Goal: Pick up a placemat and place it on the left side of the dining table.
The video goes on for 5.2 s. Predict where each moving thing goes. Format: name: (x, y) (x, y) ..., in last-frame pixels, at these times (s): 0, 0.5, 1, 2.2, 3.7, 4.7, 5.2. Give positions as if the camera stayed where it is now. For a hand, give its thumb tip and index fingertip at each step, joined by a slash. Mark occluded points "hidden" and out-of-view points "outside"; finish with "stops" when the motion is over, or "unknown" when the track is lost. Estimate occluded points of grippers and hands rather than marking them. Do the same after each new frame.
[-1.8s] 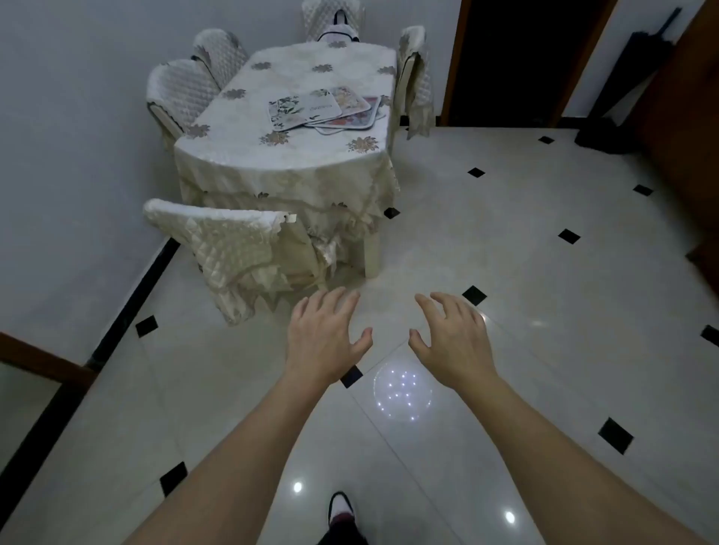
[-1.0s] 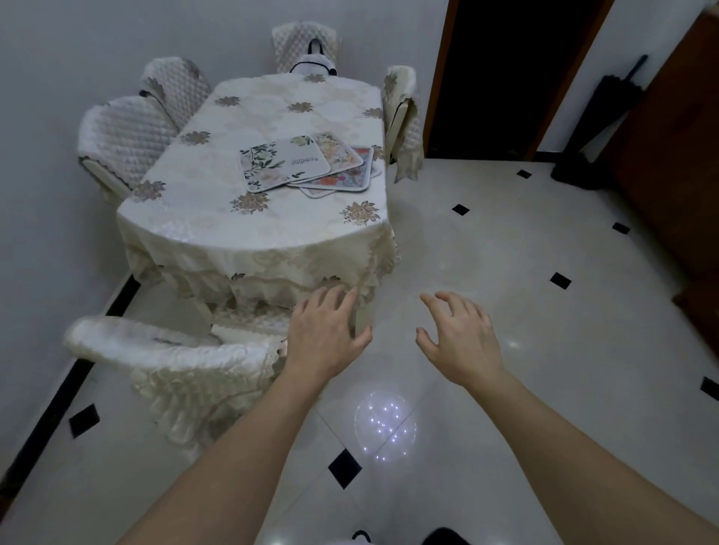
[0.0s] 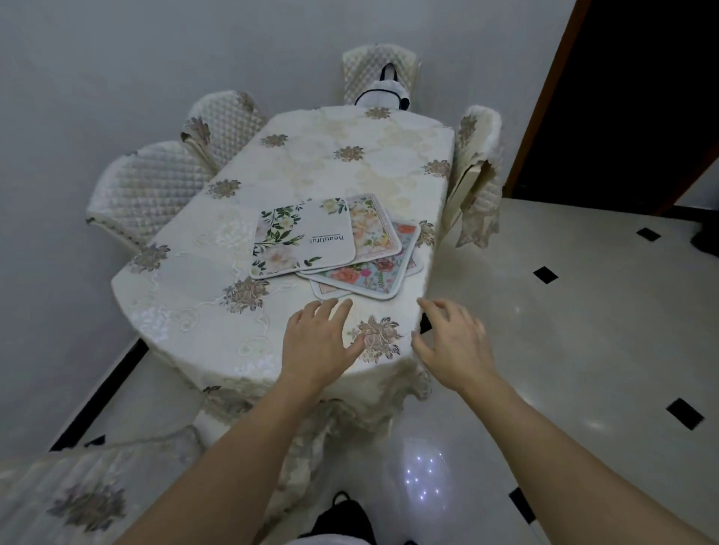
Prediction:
white floral placemat printed 'Beautiful': (303, 236) (303, 236) (303, 236) (301, 229) (144, 424) outside outside
left hand: (360, 335)/(345, 306) (321, 257)/(310, 247) (277, 227)/(262, 224) (257, 226)/(257, 234) outside unknown
right hand: (415, 333)/(422, 303) (377, 258)/(383, 237) (353, 227)/(360, 215) (336, 212)/(340, 212) (168, 335)/(174, 341) outside outside

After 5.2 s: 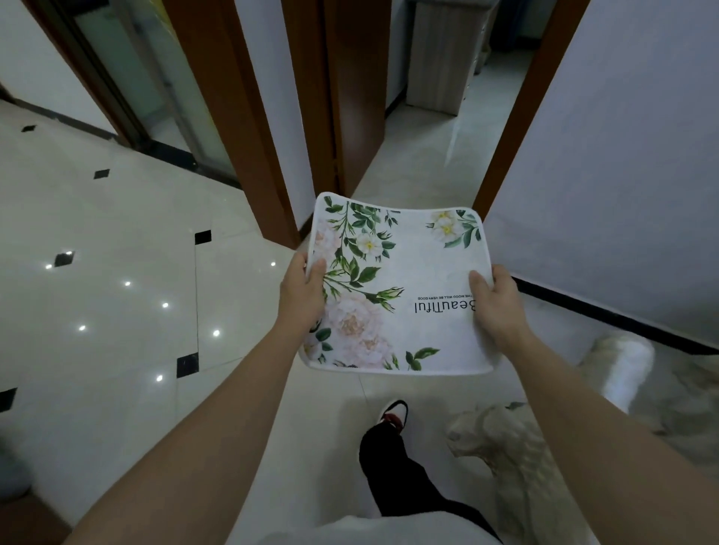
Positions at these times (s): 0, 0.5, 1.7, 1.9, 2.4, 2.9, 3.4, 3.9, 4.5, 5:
white floral placemat printed 'Beautiful': (400, 288) (487, 199) (714, 157) outside outside outside outside outside outside outside
left hand: (319, 260)/(322, 263) (440, 156)/(438, 162) (708, 107)/(703, 115) outside outside outside outside outside outside outside
right hand: (475, 272)/(473, 273) (552, 205)/(548, 210) outside outside outside outside outside outside outside outside

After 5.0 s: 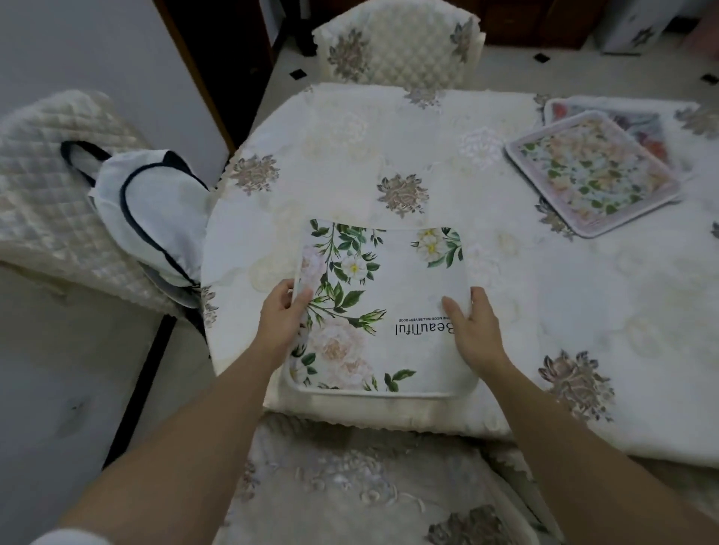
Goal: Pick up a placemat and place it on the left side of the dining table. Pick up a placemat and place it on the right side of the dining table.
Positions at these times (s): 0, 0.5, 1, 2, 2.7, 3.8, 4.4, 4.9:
left hand: (310, 289)/(312, 289) (315, 292)/(318, 292) (310, 290)/(297, 270) (370, 298)/(365, 262) (522, 339)/(508, 295) outside outside outside
right hand: (449, 298)/(453, 298) (439, 309)/(449, 311) (441, 316)/(468, 315) (414, 308)/(427, 274) (563, 346)/(564, 309) outside outside outside

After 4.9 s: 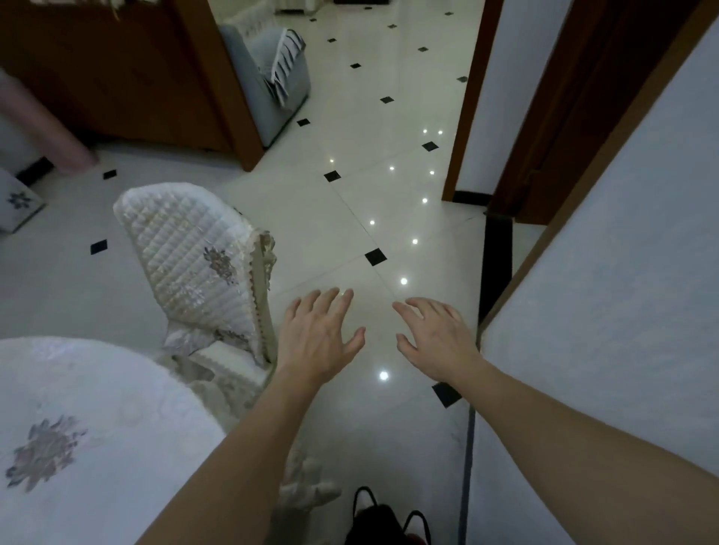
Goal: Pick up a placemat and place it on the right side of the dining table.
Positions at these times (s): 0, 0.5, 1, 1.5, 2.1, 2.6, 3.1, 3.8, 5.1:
left hand: (363, 328)/(344, 290) (325, 217)/(313, 195) (274, 149)/(263, 140) (244, 106)/(229, 99) (164, 114)/(142, 114) (42, 139)/(21, 150) outside outside outside
right hand: (402, 338)/(401, 310) (358, 214)/(358, 197) (301, 146)/(300, 135) (267, 102)/(262, 95) (179, 110)/(166, 104) (61, 136)/(44, 132) outside outside outside

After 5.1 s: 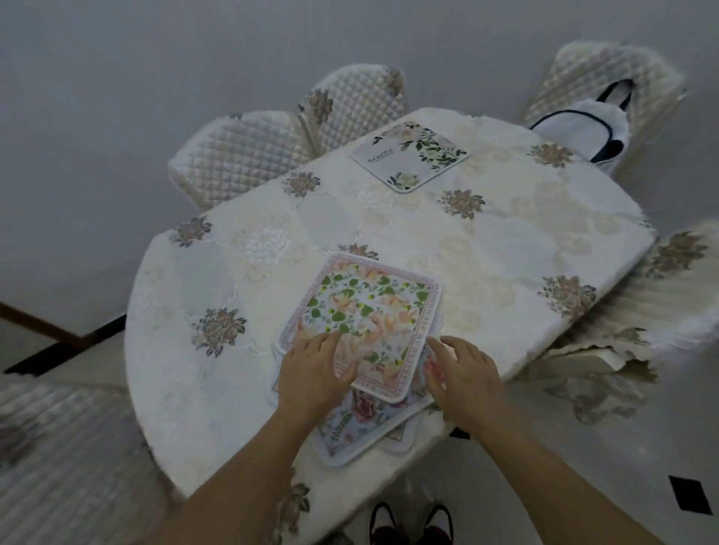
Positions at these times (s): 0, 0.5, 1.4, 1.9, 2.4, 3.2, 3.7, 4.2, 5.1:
pink-bordered placemat with peach flowers and green leaves: (362, 321) (364, 324) (379, 310) (432, 297) (608, 338) outside outside outside (575, 216)
left hand: (356, 362)/(336, 340) (320, 321)/(294, 303) (328, 285)/(320, 288) (360, 268)/(358, 274) (538, 273)/(524, 277) outside outside outside (562, 215)/(560, 223)
right hand: (429, 371)/(434, 345) (414, 349)/(425, 347) (441, 303)/(442, 312) (528, 287)/(520, 294) outside outside outside outside (619, 168)/(614, 175)

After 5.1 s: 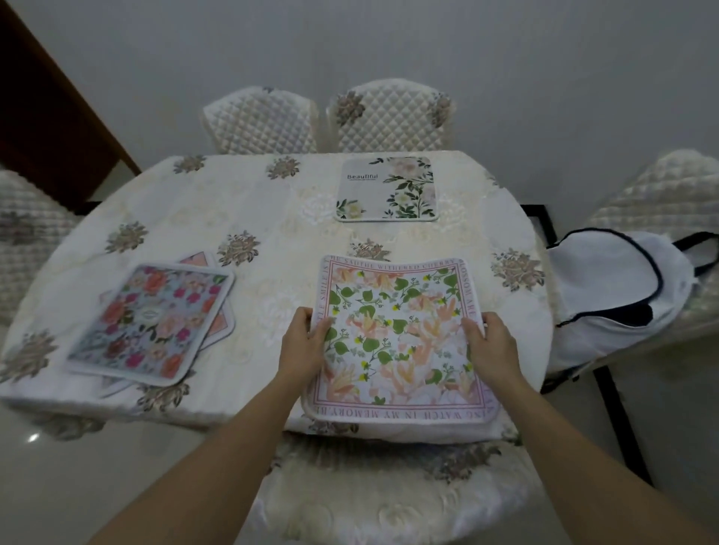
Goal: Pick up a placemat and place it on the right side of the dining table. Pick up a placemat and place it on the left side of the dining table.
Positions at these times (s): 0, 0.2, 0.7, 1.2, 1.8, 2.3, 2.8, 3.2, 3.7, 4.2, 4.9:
pink-bordered placemat with peach flowers and green leaves: (399, 337) (391, 341) (381, 346) (381, 346) (378, 332) stops
left hand: (328, 316)/(323, 323) (324, 317)/(321, 323) (317, 317)/(314, 323) (331, 325)/(311, 306) (354, 331)/(337, 305) (365, 315)/(349, 281) (354, 317)/(336, 278) (239, 376)/(215, 346) outside outside outside
right hand: (468, 319)/(466, 323) (453, 319)/(451, 326) (430, 324)/(434, 332) (420, 331)/(428, 315) (398, 339)/(411, 313) (417, 309)/(425, 285) (400, 327)/(404, 294) (297, 365)/(297, 331) (68, 479)/(64, 439) outside (21, 370)/(46, 343)

